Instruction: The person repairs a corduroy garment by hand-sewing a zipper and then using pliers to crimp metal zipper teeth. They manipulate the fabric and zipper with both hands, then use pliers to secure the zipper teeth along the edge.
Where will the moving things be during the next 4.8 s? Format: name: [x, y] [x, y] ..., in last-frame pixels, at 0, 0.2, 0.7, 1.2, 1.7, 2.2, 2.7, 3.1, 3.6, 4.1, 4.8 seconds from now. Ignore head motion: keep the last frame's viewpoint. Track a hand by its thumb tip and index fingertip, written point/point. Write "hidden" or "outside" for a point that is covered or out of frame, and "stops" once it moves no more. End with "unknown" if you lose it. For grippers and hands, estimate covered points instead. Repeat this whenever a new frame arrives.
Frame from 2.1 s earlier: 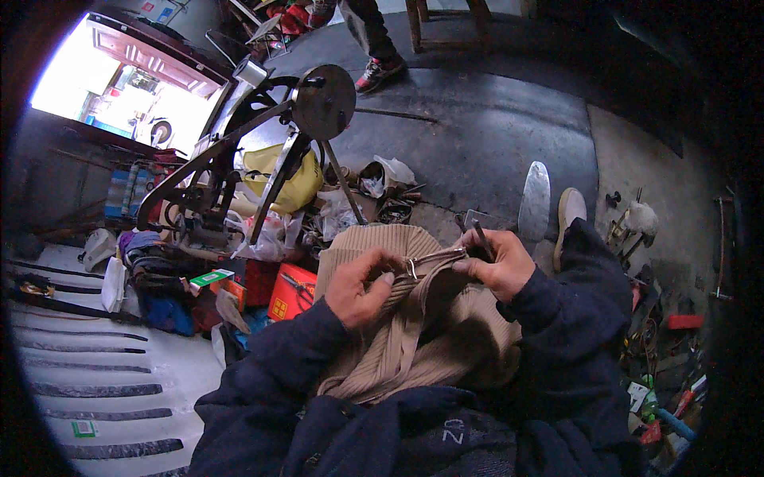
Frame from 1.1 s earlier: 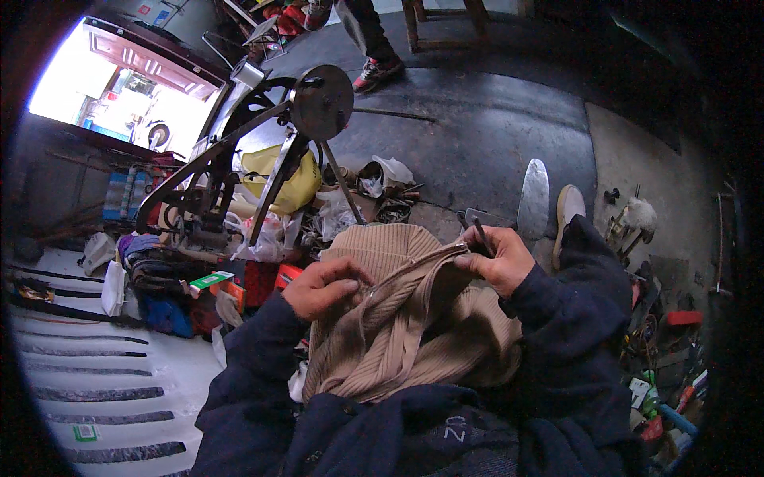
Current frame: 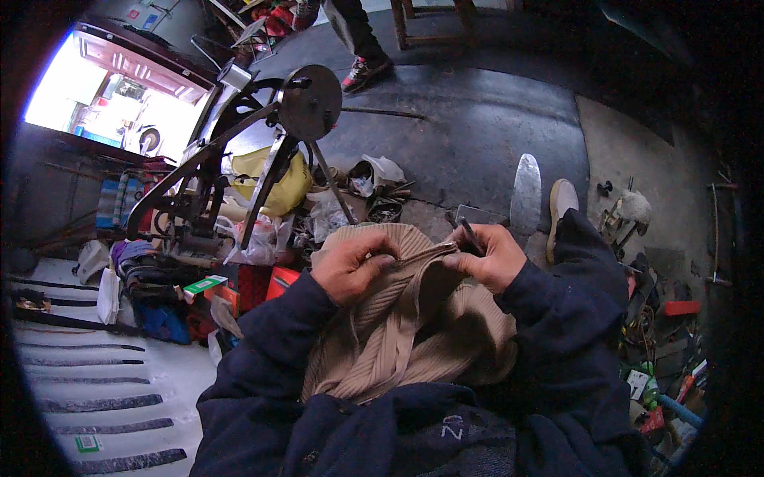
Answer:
beige ribbed garment with zipper: [403, 317] [401, 317] [410, 323] [422, 320] [419, 312] [412, 316] [416, 315] [417, 304] [419, 298] stops
metal pincer pliers: [472, 240] [471, 239] [470, 240] [473, 240] [475, 241] [480, 241] [484, 241] [480, 240] [491, 239] [488, 243] [480, 255]
left hand: [384, 263]/[395, 255] [363, 271]/[375, 261] [407, 266]/[401, 259] [429, 264]/[427, 241] [428, 258]/[430, 249] [433, 264]/[435, 258] [434, 258]/[432, 258] [431, 254]/[428, 257] [430, 250]/[430, 258] stops
right hand: [448, 262]/[449, 254] [449, 261]/[452, 253] [445, 260]/[446, 253] [448, 261]/[449, 254] [447, 260]/[448, 255] [448, 261]/[449, 252] [449, 255]/[452, 252] [445, 254]/[447, 251] [460, 239]/[455, 236] [456, 247]/[451, 238] [482, 205]/[474, 228]

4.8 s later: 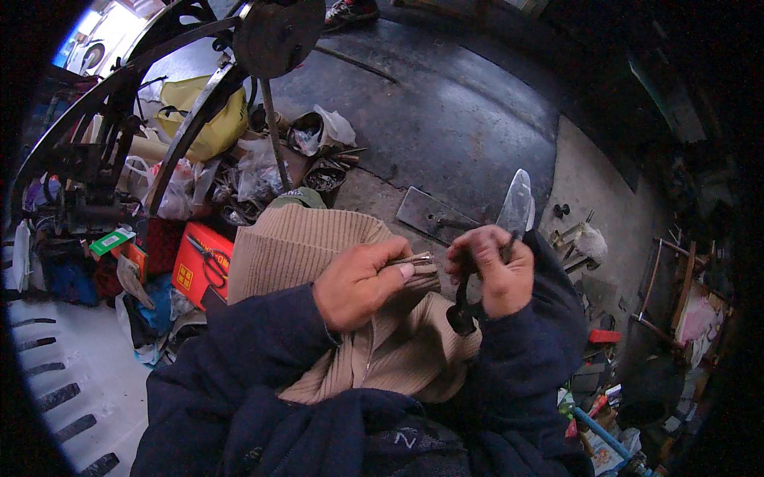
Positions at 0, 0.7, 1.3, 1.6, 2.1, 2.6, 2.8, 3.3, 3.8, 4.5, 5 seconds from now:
beige ribbed garment with zipper: [380, 322] [382, 328] [383, 338] stops
metal pincer pliers: [464, 286] [503, 261] [474, 259] [480, 256] [480, 255] [477, 255] [477, 256] [485, 253] [477, 253] stops
left hand: [409, 270]/[402, 274] [413, 276]/[405, 274] [415, 281]/[410, 274] [414, 282]/[412, 273] [412, 285]/[414, 274] stops
right hand: [483, 230]/[461, 249] [620, 242]/[574, 251] [591, 237]/[528, 238] [596, 218]/[551, 216] [592, 218]/[548, 203] [585, 217]/[549, 198] [586, 218]/[550, 203] [588, 213]/[562, 206] [586, 215]/[555, 204] [587, 217]/[555, 196] [584, 217]/[549, 183]

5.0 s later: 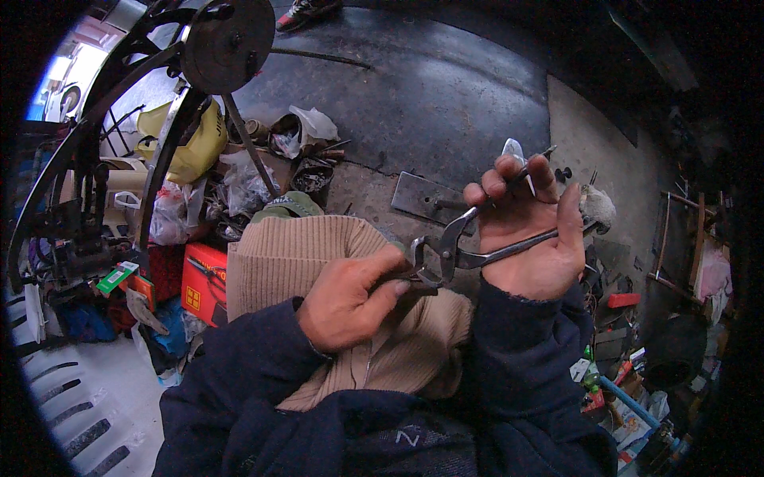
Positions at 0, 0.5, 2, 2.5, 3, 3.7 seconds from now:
metal pincer pliers: [463, 243] [467, 245] [462, 258] [455, 256] [447, 262] [439, 268]
right hand: [583, 189]/[537, 155] [576, 183]/[545, 181] [586, 211]/[521, 235] [586, 209]/[509, 221] [574, 207]/[498, 236] [547, 221]/[474, 250]

